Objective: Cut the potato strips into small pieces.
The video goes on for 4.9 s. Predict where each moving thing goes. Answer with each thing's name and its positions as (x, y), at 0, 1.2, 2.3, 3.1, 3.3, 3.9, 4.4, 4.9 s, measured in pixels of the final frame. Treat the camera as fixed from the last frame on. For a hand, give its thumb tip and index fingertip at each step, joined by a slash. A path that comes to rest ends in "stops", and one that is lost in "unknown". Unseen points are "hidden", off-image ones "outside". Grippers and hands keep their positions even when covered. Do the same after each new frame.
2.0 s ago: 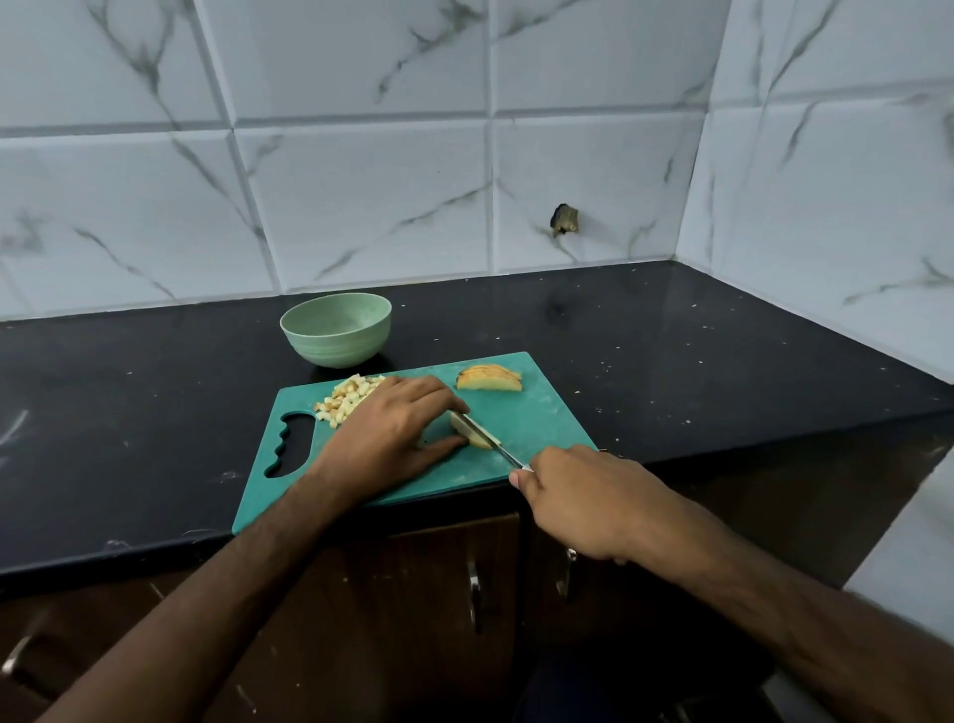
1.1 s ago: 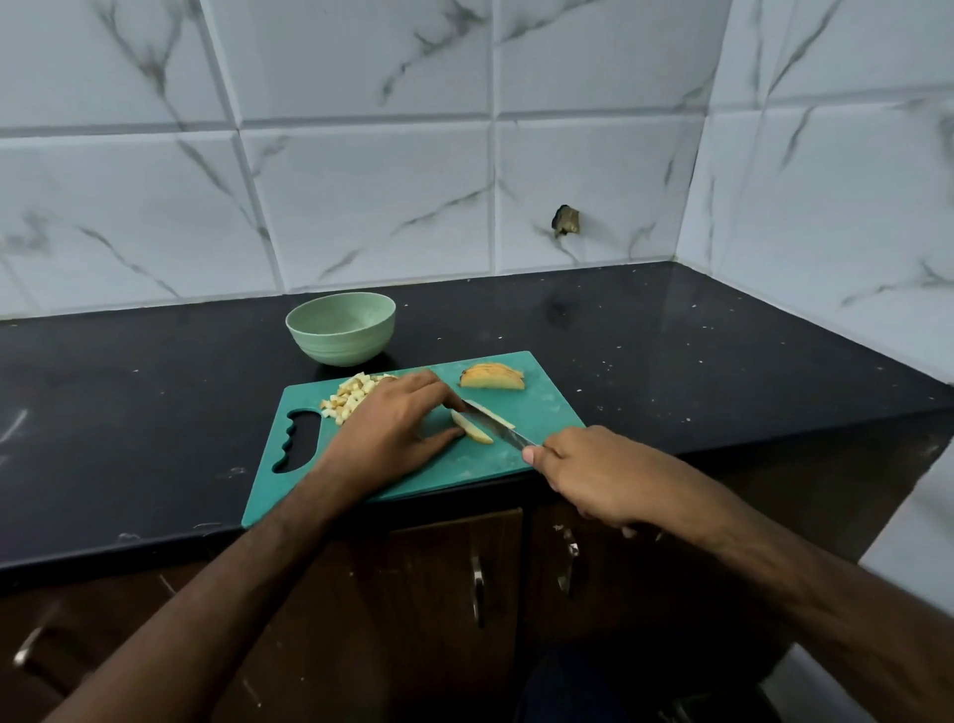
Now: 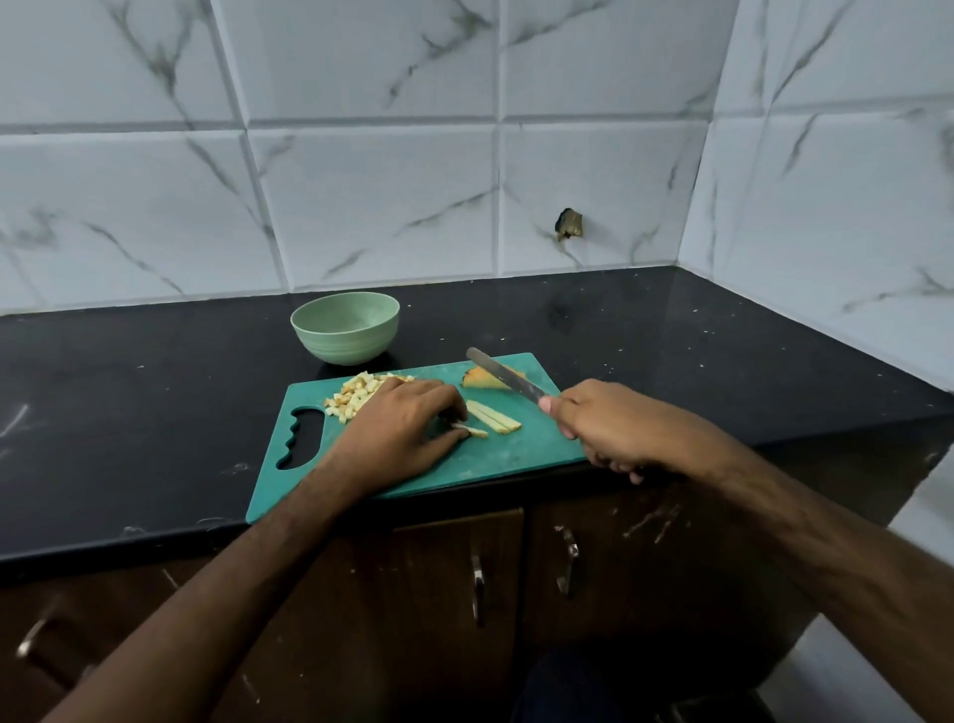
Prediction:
kitchen knife with black handle: (532, 392) (537, 447) (525, 468) (518, 468) (523, 470) (519, 475) (513, 471) (535, 474)
thin potato strip: (468, 429) (466, 425) (452, 433) (451, 432) (451, 431) (446, 435) (444, 436) hidden
left hand: (469, 430)/(463, 420) (461, 432)/(461, 427) (440, 436)/(460, 422) (443, 437)/(446, 433) (446, 437)/(446, 434) (444, 439)/(440, 439) (441, 438)/(433, 440) (429, 426)/(429, 425)
right hand: (539, 395)/(570, 434) (543, 449)/(580, 495) (525, 474)/(562, 513) (520, 474)/(560, 511) (518, 474)/(558, 499) (519, 483)/(560, 513) (516, 477)/(560, 518) (537, 480)/(587, 512)

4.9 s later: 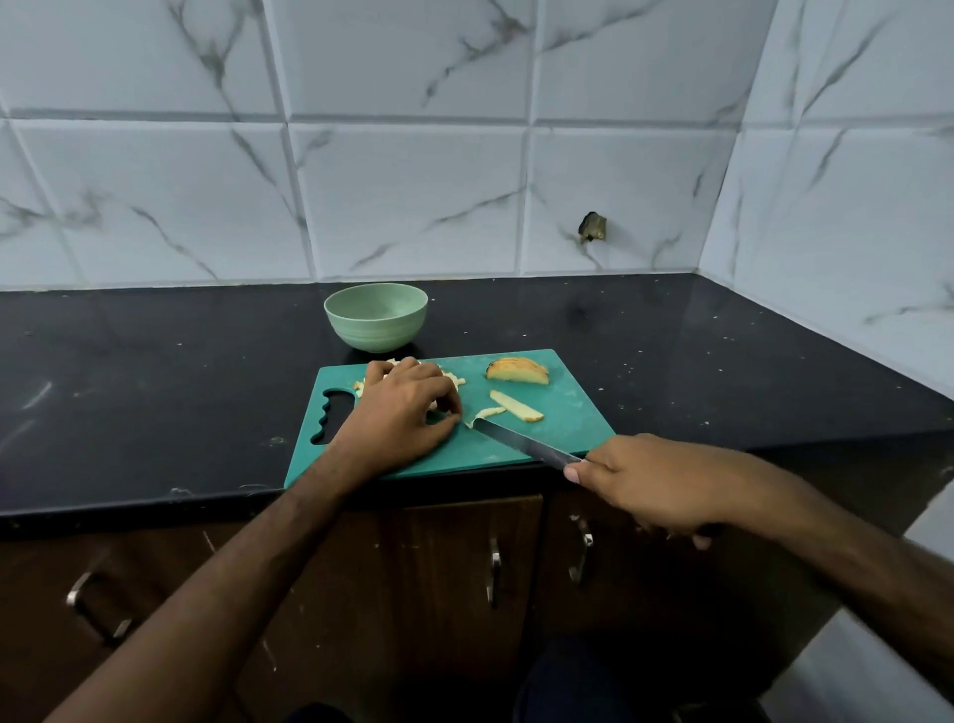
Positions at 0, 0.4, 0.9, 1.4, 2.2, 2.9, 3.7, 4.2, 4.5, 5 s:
kitchen knife with black handle: (560, 459) (594, 352) (586, 325) (582, 325) (584, 327) (583, 327) (562, 401) (576, 435) (566, 437) (566, 443)
thin potato strip: (513, 407) (513, 407) (513, 407) (513, 407) (505, 397) (506, 409) (487, 411) (484, 415) stops
left hand: (456, 412)/(457, 411) (484, 422)/(505, 406) (464, 400)/(470, 394) (452, 390)/(467, 389) (510, 397)/(498, 387) (505, 400)/(507, 396) (477, 413)/(492, 404) (467, 417)/(489, 404) stops
right hand: (562, 464)/(609, 497) (601, 354)/(625, 396) (584, 331)/(584, 369) (581, 332)/(583, 371) (583, 333)/(582, 371) (582, 334)/(581, 371) (571, 406)/(597, 446) (581, 435)/(616, 475) (567, 439)/(603, 478) (570, 446)/(607, 481)

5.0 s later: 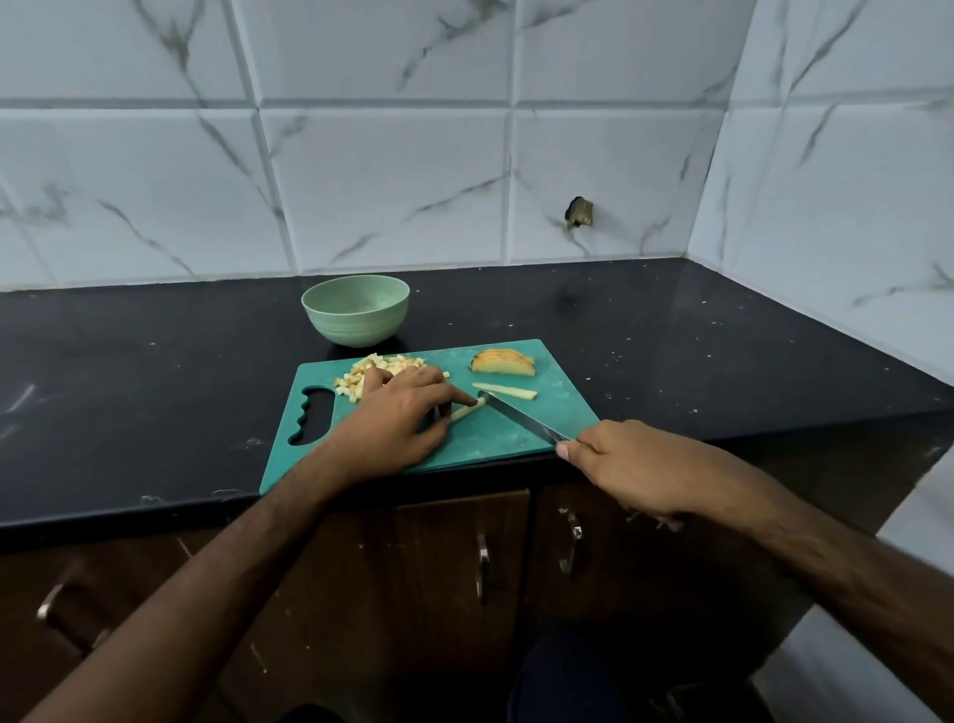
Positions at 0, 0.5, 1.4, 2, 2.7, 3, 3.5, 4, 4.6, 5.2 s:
kitchen knife with black handle: (552, 437) (549, 424) (536, 440) (531, 431) (522, 435) (516, 454) (553, 377) (577, 318) stops
left hand: (447, 413)/(473, 398) (450, 414)/(475, 397) (454, 416)/(464, 406) (454, 418)/(450, 416) (447, 408)/(437, 407) (452, 412)/(439, 411) (469, 408)/(472, 393) (470, 396)/(464, 394) (516, 387)/(539, 379) (501, 372)/(499, 368)
right hand: (556, 439)/(594, 475) (554, 421)/(595, 464) (543, 441)/(586, 482) (535, 432)/(573, 474) (528, 436)/(564, 481) (524, 455)/(562, 500) (558, 376)/(586, 417) (579, 323)/(576, 365) stops

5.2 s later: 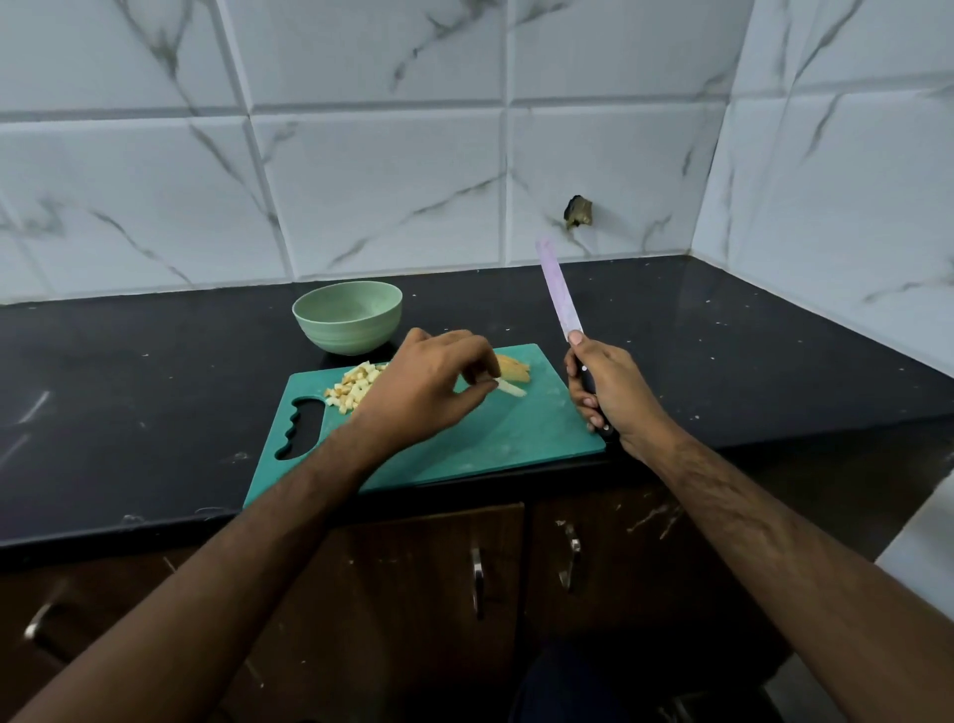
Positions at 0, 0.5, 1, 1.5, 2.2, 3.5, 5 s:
kitchen knife with black handle: (571, 325) (559, 365) (561, 432) (549, 432) (567, 435) (534, 448) (514, 435)
long potato strip: (499, 383) (477, 412) (475, 414) (473, 415) (471, 419) (470, 421) (461, 425)
left hand: (491, 381)/(489, 378) (452, 418)/(464, 409) (453, 420)/(465, 408) (453, 419)/(463, 410) (455, 422)/(467, 408) (457, 429)/(465, 419) (456, 432)/(452, 428)
right hand: (572, 333)/(569, 373) (561, 370)/(580, 413) (564, 438)/(595, 477) (554, 436)/(583, 479) (577, 434)/(612, 478) (538, 453)/(569, 497) (518, 438)/(545, 484)

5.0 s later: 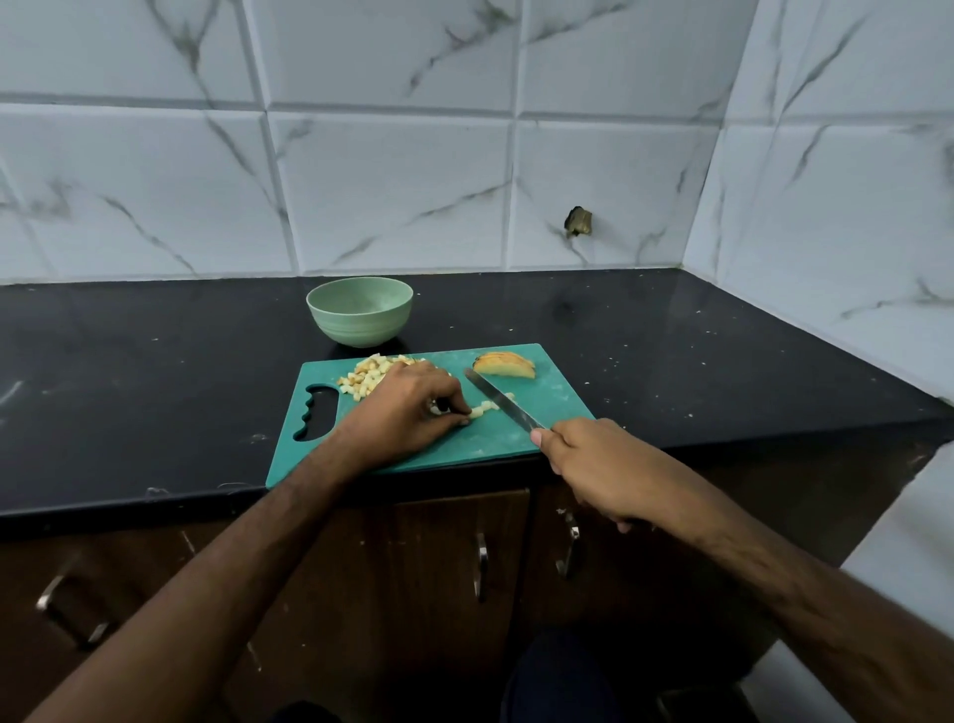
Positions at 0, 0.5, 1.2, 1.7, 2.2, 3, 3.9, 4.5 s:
kitchen knife with black handle: (526, 422) (520, 431) (520, 421) (573, 343) (575, 331) (575, 331) (574, 334) (540, 429)
flat potato slice: hidden hidden hidden hidden hidden (493, 362) (494, 410) (496, 411)
left hand: (467, 420)/(464, 416) (467, 418)/(460, 416) (462, 418)/(456, 413) (478, 411)/(499, 391) (462, 390)/(458, 395) (488, 368)/(495, 358) (474, 409)/(478, 405) (496, 420)/(483, 408)
right hand: (530, 424)/(554, 468) (525, 436)/(550, 479) (524, 425)/(547, 470) (578, 352)/(589, 390) (577, 340)/(578, 376) (576, 340)/(578, 376) (574, 340)/(576, 378) (544, 428)/(564, 468)

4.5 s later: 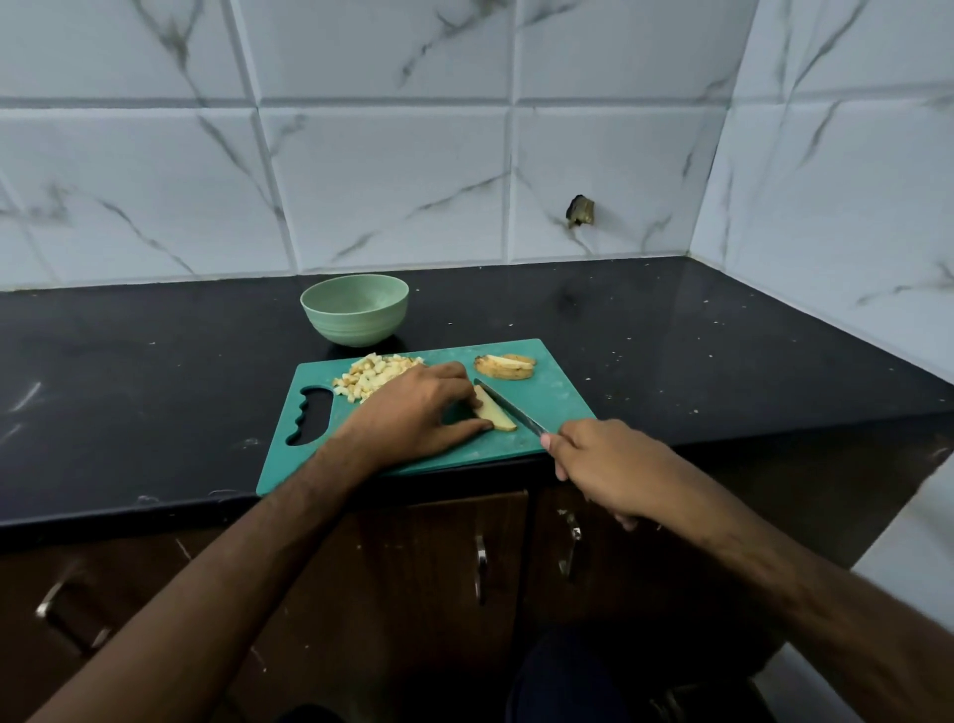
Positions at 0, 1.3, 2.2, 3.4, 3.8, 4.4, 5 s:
kitchen knife with black handle: (537, 429) (523, 441) (526, 416) (521, 433) (539, 410) (546, 413) (542, 433)
left hand: (492, 421)/(479, 408) (492, 421)/(475, 410) (480, 415)/(471, 390) (478, 414)/(475, 382) (473, 409)/(473, 398) (471, 412)/(474, 404) (475, 418)/(478, 407)
right hand: (541, 429)/(562, 470) (517, 442)/(539, 468) (527, 417)/(548, 453) (524, 438)/(548, 470) (544, 412)/(568, 452) (554, 412)/(571, 462) (541, 435)/(571, 471)

